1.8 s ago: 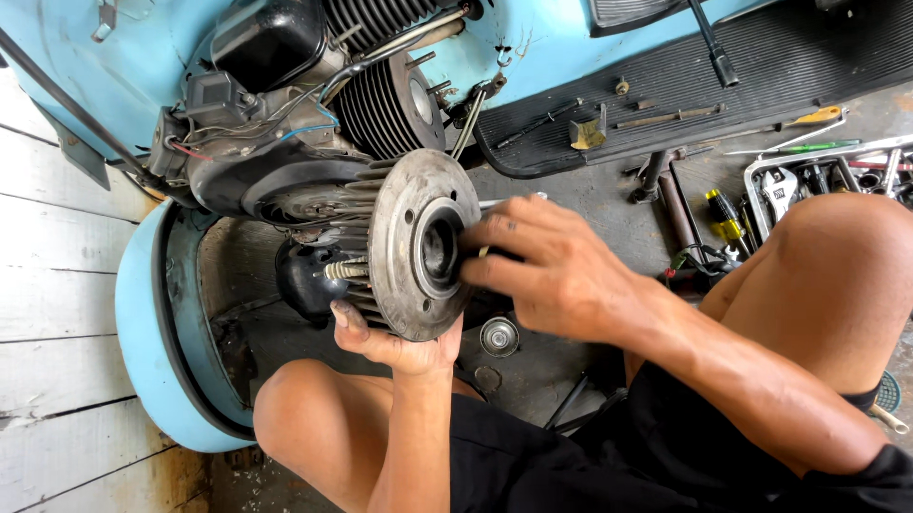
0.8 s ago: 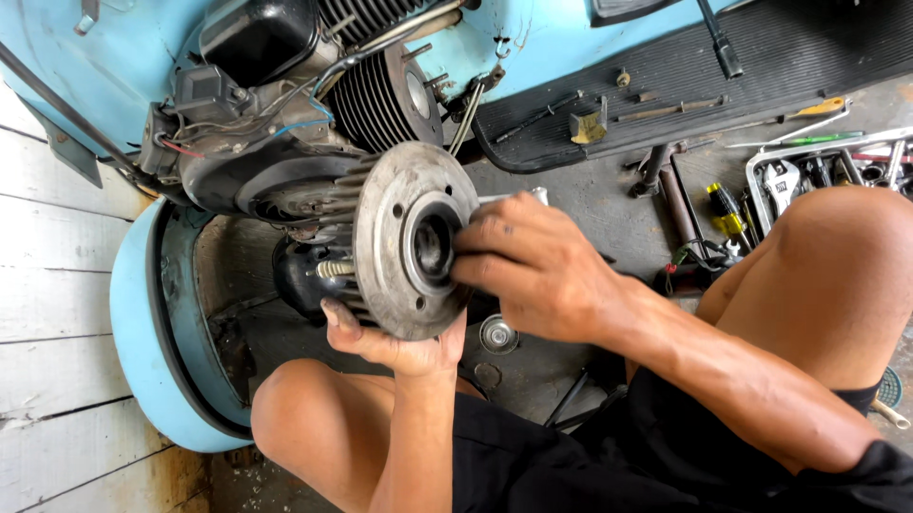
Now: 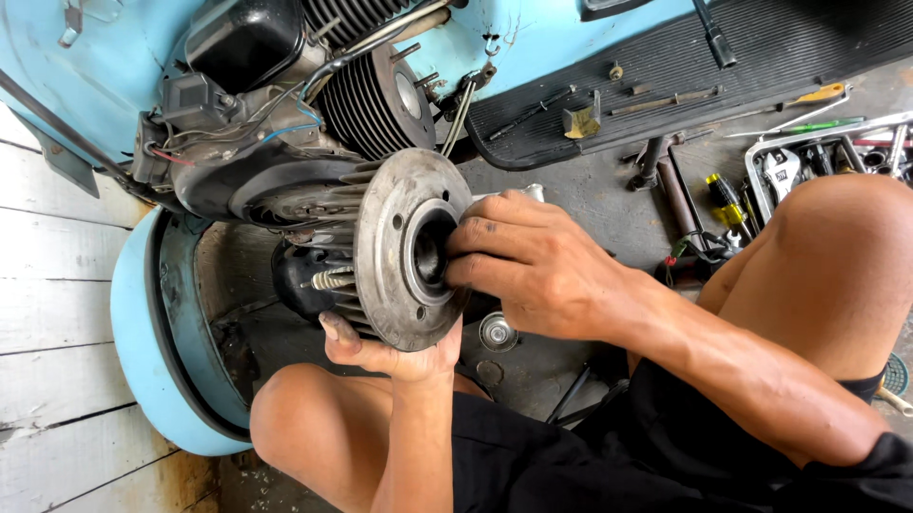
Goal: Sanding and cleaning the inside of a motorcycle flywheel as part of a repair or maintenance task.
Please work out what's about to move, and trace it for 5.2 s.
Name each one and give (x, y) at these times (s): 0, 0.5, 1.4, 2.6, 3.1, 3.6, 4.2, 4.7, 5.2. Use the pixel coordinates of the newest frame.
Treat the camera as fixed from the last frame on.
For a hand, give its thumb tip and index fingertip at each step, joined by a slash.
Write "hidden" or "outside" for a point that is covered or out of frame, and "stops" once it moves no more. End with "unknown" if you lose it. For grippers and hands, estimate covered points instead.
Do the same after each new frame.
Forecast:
round finned metal flywheel-like part: (401, 249) (398, 254) (414, 244) (417, 239) (416, 239) (411, 239) (410, 236) (405, 238) (400, 236)
folded gray and yellow sandpaper: hidden hidden (495, 237) hidden hidden (484, 222) (494, 247) (479, 241) (460, 250)
left hand: (347, 322)/(361, 233) (323, 325)/(349, 226) (324, 298)/(380, 213) (335, 281)/(376, 205) (335, 283)/(378, 207) (328, 286)/(369, 206) (325, 282)/(358, 208) (319, 285)/(356, 205) (312, 286)/(346, 207)
right hand: (471, 251)/(451, 282) (469, 241)/(466, 264) (511, 224)/(475, 250) (493, 224)/(474, 244) (481, 241)/(469, 267) (513, 240)/(472, 245) (483, 256)/(490, 246) (482, 250)/(460, 252) (491, 276)/(450, 266)

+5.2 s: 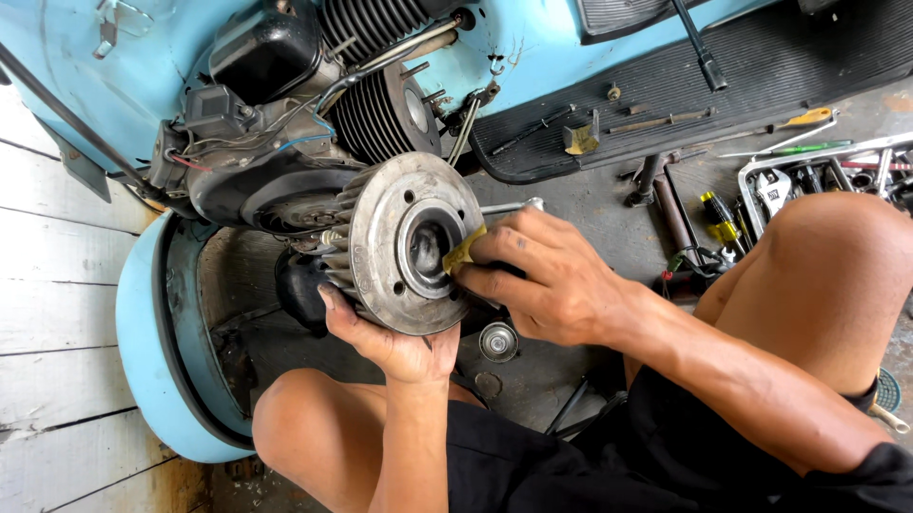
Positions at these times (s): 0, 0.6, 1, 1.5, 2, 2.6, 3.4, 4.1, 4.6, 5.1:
round finned metal flywheel-like part: (409, 244) (412, 249) (411, 248) (413, 249) (415, 246) (417, 247) (421, 250) (428, 258) (429, 256) (437, 251)
folded gray and yellow sandpaper: (468, 256) (469, 260) (473, 250) (475, 264) (482, 258) (491, 266) (490, 276) (499, 293) (493, 293) (494, 283)
left hand: (325, 289)/(358, 215) (338, 299)/(350, 225) (349, 303)/(354, 224) (346, 298)/(349, 226) (348, 295)/(358, 220) (346, 299)/(377, 222) (335, 302)/(381, 237) (335, 296)/(390, 227) (329, 285)/(392, 227) (349, 276)/(418, 221)
right hand: (497, 281)/(458, 272) (492, 286)/(466, 288) (492, 265)/(465, 274) (508, 259)/(467, 281) (496, 256)/(462, 281) (481, 267)/(458, 292) (500, 295)/(464, 296) (521, 312)/(481, 307) (516, 324)/(468, 314) (530, 321)/(464, 304)

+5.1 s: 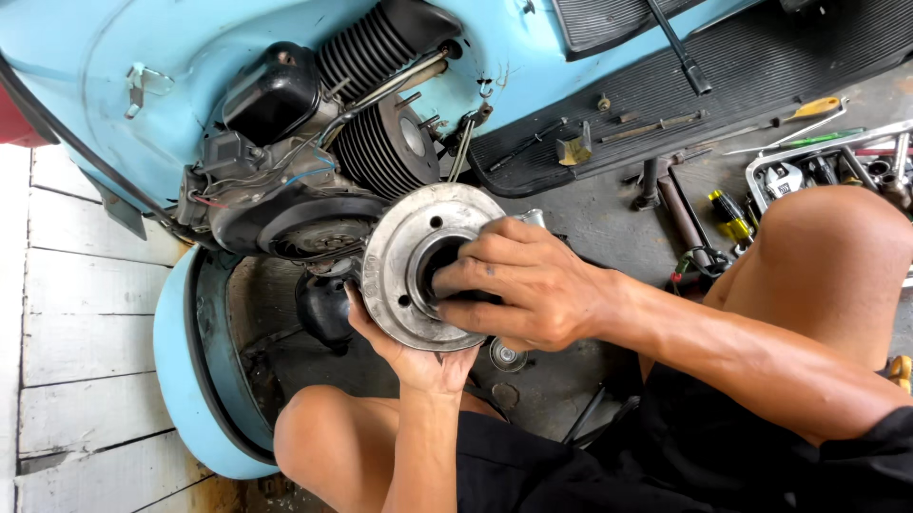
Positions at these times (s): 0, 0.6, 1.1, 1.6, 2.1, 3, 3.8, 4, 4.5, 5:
round finned metal flywheel-like part: (431, 266) (430, 268) (432, 268) (432, 265) (432, 264) (449, 278) (441, 263) (446, 267) (453, 269) (447, 275)
folded gray and yellow sandpaper: (468, 296) (468, 299) (468, 295) (469, 284) (466, 284) (543, 212) (480, 266) (460, 270) (459, 272) (458, 286)
left hand: (349, 296)/(411, 240) (346, 297)/(406, 241) (344, 301)/(408, 241) (355, 302)/(403, 235) (345, 306)/(400, 244) (356, 300)/(431, 237) (375, 300)/(404, 239) (375, 294)/(407, 233) (389, 283)/(425, 233) (368, 279)/(438, 251)
right hand: (497, 329)/(447, 317) (469, 326)/(439, 318) (457, 326)/(433, 312) (467, 296)/(431, 300) (455, 295)/(420, 288) (523, 221)/(510, 207) (475, 270)/(447, 279) (458, 274)/(429, 274) (447, 281)/(432, 273) (455, 287)/(433, 294)

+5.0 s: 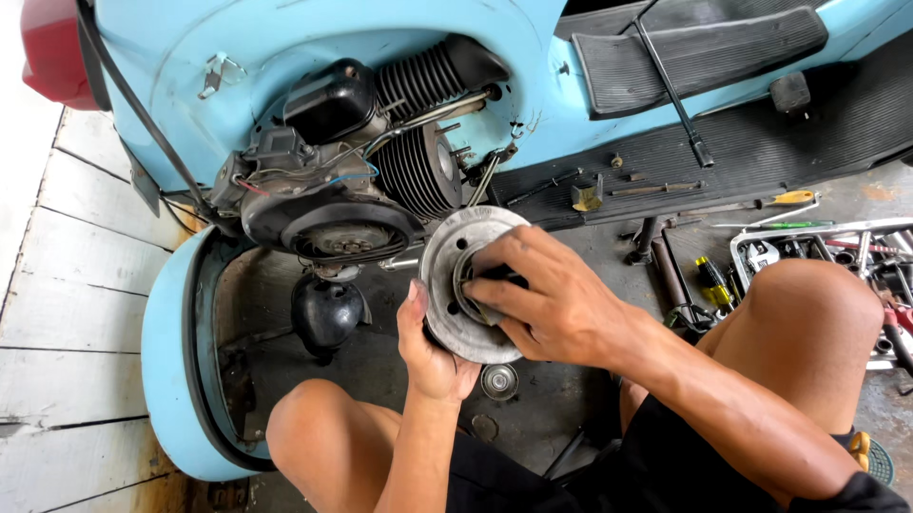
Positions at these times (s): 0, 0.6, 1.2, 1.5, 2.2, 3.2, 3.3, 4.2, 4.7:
folded gray and yellow sandpaper: (494, 291) (493, 284) (496, 286) (498, 284) (506, 285) (506, 297) (508, 306) (513, 293) (510, 294)
left hand: (403, 277)/(472, 260) (416, 279)/(470, 247) (414, 287)/(469, 252) (414, 285)/(465, 251) (422, 294)/(467, 256) (418, 299)/(466, 273) (418, 297)/(463, 263) (421, 298)/(473, 269) (413, 298)/(466, 271)
right hand: (491, 292)/(469, 295) (487, 290)/(477, 287) (494, 297)/(478, 288) (491, 289)/(480, 284) (496, 290)/(483, 286) (506, 312)/(490, 303) (509, 320)/(491, 314) (500, 299)/(486, 296) (503, 298)/(481, 299)

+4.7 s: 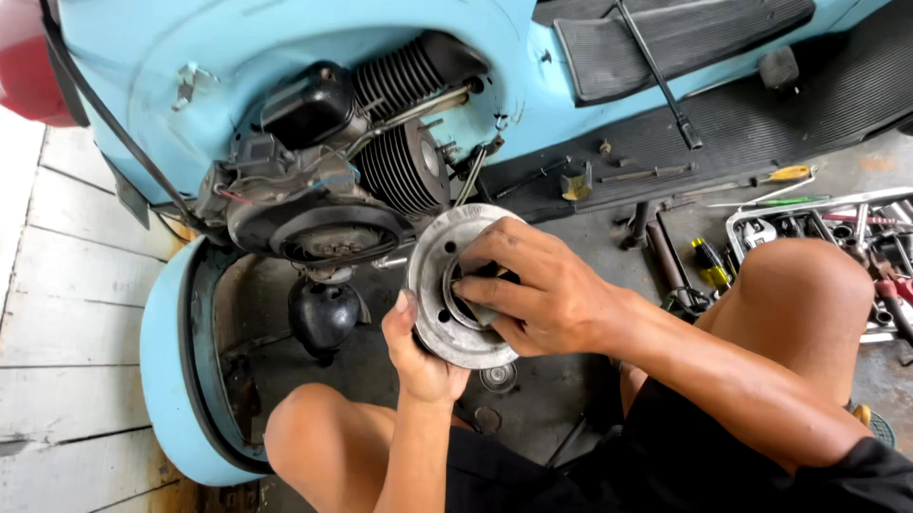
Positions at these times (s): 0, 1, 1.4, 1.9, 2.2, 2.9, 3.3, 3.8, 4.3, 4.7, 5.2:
round finned metal flywheel-like part: (466, 286) (464, 278) (464, 281) (465, 279) (471, 280) (484, 292) (486, 278) (467, 272) (474, 277) (476, 285) (483, 286)
folded gray and yellow sandpaper: (485, 286) (478, 275) (480, 277) (482, 283) (484, 297) (589, 217) (571, 207) (532, 224) (532, 226) (489, 265) (478, 258)
left hand: (397, 294)/(448, 264) (394, 286)/(449, 265) (396, 285)/(450, 266) (395, 284)/(447, 266) (399, 289)/(445, 256) (398, 304)/(435, 269) (400, 294)/(441, 251) (389, 286)/(434, 240) (393, 283)/(439, 241) (402, 285)/(452, 248) (413, 291)/(455, 255)
right hand: (478, 291)/(458, 293) (476, 300)/(463, 288) (477, 284)/(453, 278) (478, 291)/(463, 289) (491, 314)/(469, 304) (583, 213)/(564, 214) (587, 219)/(565, 187) (513, 235)/(531, 223) (517, 235)/(541, 217) (491, 266)/(474, 261) (469, 270)/(463, 274)

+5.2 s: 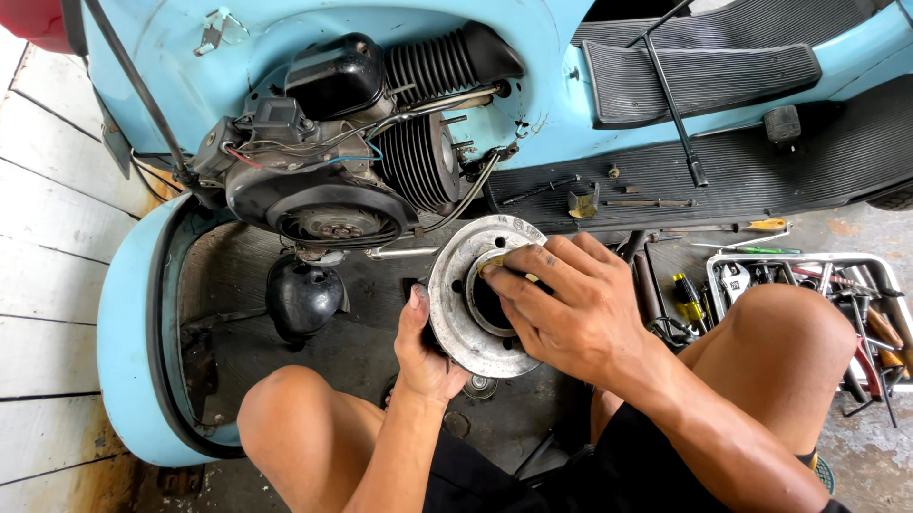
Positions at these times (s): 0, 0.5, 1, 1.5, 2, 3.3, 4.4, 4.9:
folded gray and yellow sandpaper: (508, 266) (503, 275) (501, 278) (498, 275) (504, 275) (502, 288) (508, 274) (506, 282)
left hand: (418, 291)/(465, 261) (421, 293)/(470, 260) (426, 293)/(474, 265) (421, 280)/(475, 255) (429, 289)/(476, 271) (423, 282)/(476, 266) (424, 278)/(483, 262) (420, 279)/(476, 266)
right hand: (498, 278)/(488, 281) (497, 286)/(487, 292) (499, 290)/(491, 297) (491, 306)/(479, 311) (502, 291)/(486, 302) (504, 325)/(491, 330) (502, 303)/(493, 311) (507, 320)/(497, 324)

